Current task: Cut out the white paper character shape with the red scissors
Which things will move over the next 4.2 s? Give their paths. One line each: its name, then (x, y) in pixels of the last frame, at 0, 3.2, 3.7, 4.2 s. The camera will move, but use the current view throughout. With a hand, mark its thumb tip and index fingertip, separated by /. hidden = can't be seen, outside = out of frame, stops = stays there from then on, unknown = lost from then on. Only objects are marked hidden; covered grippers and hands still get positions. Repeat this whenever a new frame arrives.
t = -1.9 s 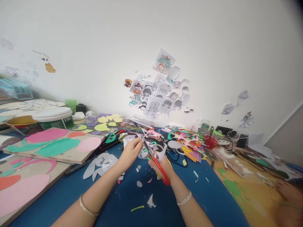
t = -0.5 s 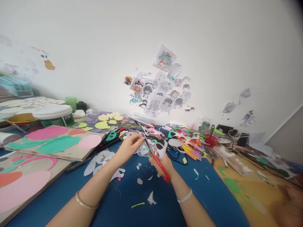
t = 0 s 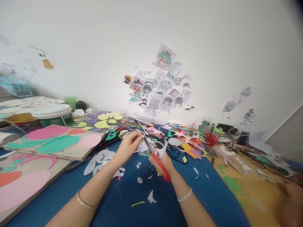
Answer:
red-handled scissors: (156, 158) (155, 154) (156, 152) (162, 149)
white paper sheet with cut-out holes: (150, 144) (132, 167) stops
right hand: (149, 158)/(148, 155) (149, 155)/(150, 154) (151, 153)/(151, 152) (156, 147)/(156, 146)

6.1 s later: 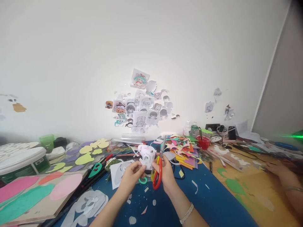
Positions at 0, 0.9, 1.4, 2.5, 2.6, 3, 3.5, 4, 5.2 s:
red-handled scissors: (160, 165) (156, 166) (152, 173) (151, 174) (151, 174) (151, 174) (152, 178) (153, 181) (155, 182)
white paper sheet with cut-out holes: (147, 156) (146, 159) (135, 156) (133, 158) (132, 158) (132, 160) (128, 167) (127, 172) (131, 170)
left hand: (147, 165)/(144, 170) (145, 163)/(144, 167) (132, 155)/(133, 155) (133, 156)/(131, 162) (133, 156)/(131, 161) (133, 157)/(130, 162) (129, 162)/(126, 165) (128, 167)/(125, 170) (129, 167)/(130, 171)
right hand: (153, 162)/(156, 155) (147, 167)/(151, 156) (145, 176)/(145, 170) (143, 178)/(144, 172) (144, 177)/(144, 172) (145, 176)/(144, 173) (145, 181)/(145, 179) (147, 190)/(147, 185) (148, 191)/(148, 186)

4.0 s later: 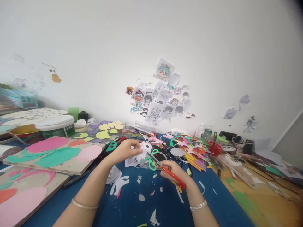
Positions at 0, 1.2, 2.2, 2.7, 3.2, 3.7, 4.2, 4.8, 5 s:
red-handled scissors: (164, 169) (165, 171) (163, 163) (157, 166) (158, 166) (159, 165) stops
white paper sheet with cut-out holes: (143, 154) (148, 154) (153, 139) (143, 142) (144, 142) (145, 142) (147, 142) (153, 144) (153, 144)
left hand: (144, 150)/(140, 152) (145, 151)/(144, 154) (156, 148)/(154, 159) (145, 143)/(145, 151) (147, 145)/(147, 154) (149, 146)/(148, 154) (149, 146)/(145, 154) stops
right hand: (158, 175)/(157, 171) (158, 176)/(157, 172) (158, 160)/(155, 159) (151, 165)/(149, 163) (154, 165)/(150, 162) (154, 163)/(151, 164) (155, 164)/(151, 162) stops

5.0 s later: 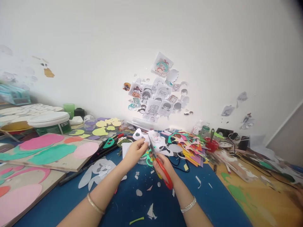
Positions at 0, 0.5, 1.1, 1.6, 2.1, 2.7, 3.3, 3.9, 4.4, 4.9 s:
white paper sheet with cut-out holes: (151, 141) (153, 141) (158, 140) (159, 142) (157, 144) (161, 143) stops
left hand: (149, 142)/(142, 149) (149, 143)/(142, 149) (151, 143)/(147, 149) (151, 144)/(144, 150) (150, 145)/(141, 151) (152, 141)/(149, 148) (152, 143)/(146, 150) (151, 142)/(149, 149) (150, 143)/(145, 150) (152, 143)/(148, 149)
right hand: (153, 161)/(149, 157) (153, 161)/(149, 160) (152, 159)/(149, 155) (153, 162)/(150, 151) (152, 164)/(149, 157) (151, 161)/(150, 152) (153, 162)/(151, 156) (153, 161)/(151, 151) (154, 161)/(151, 152) (153, 162)/(151, 155)

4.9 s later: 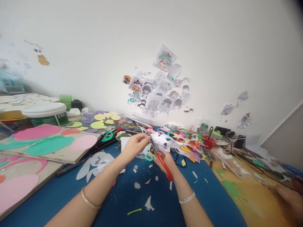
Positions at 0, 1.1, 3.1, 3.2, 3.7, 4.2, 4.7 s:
red-handled scissors: (159, 156) (159, 157) (157, 156) (157, 156) (166, 152) (169, 154) (152, 158)
white paper sheet with cut-out holes: (161, 141) (157, 140) (145, 149) (145, 149) (145, 142) (141, 132) (147, 136)
left hand: (151, 138)/(147, 144) (149, 138)/(145, 143) (119, 149)/(120, 149) (127, 147)/(128, 143) (137, 140)/(142, 137) (139, 131)/(143, 130) (144, 134)/(152, 137)
right hand: (152, 157)/(150, 150) (152, 156)/(150, 150) (152, 158)/(153, 155) (152, 158)/(153, 154) (162, 149)/(158, 143) (159, 153)/(166, 140) (148, 160)/(151, 147)

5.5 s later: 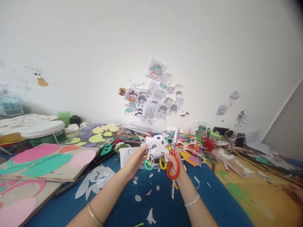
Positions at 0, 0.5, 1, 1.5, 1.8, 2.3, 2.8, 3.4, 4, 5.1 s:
red-handled scissors: (173, 155) (174, 154) (165, 156) (170, 155) (170, 155) (166, 157) (166, 156) (170, 155) (156, 166) (160, 172)
white paper sheet with cut-out holes: (156, 146) (153, 149) (145, 149) (151, 147) (152, 149) (152, 148) (146, 148) (144, 148) (139, 147) (146, 151)
left hand: (147, 143)/(153, 144) (152, 149)/(152, 147) (149, 146)/(149, 146) (152, 148)/(151, 143) (149, 145)/(150, 146) (151, 148)/(148, 154) (148, 147)/(145, 155) (143, 146)/(141, 149) (139, 141)/(135, 142) (143, 144)/(141, 138)
right hand: (165, 154)/(167, 149) (166, 151)/(168, 148) (158, 153)/(161, 148) (162, 154)/(164, 149) (161, 155)/(163, 148) (161, 156)/(163, 147) (162, 156)/(164, 147) (165, 151)/(171, 144) (152, 164)/(147, 166) (150, 166)/(151, 156)

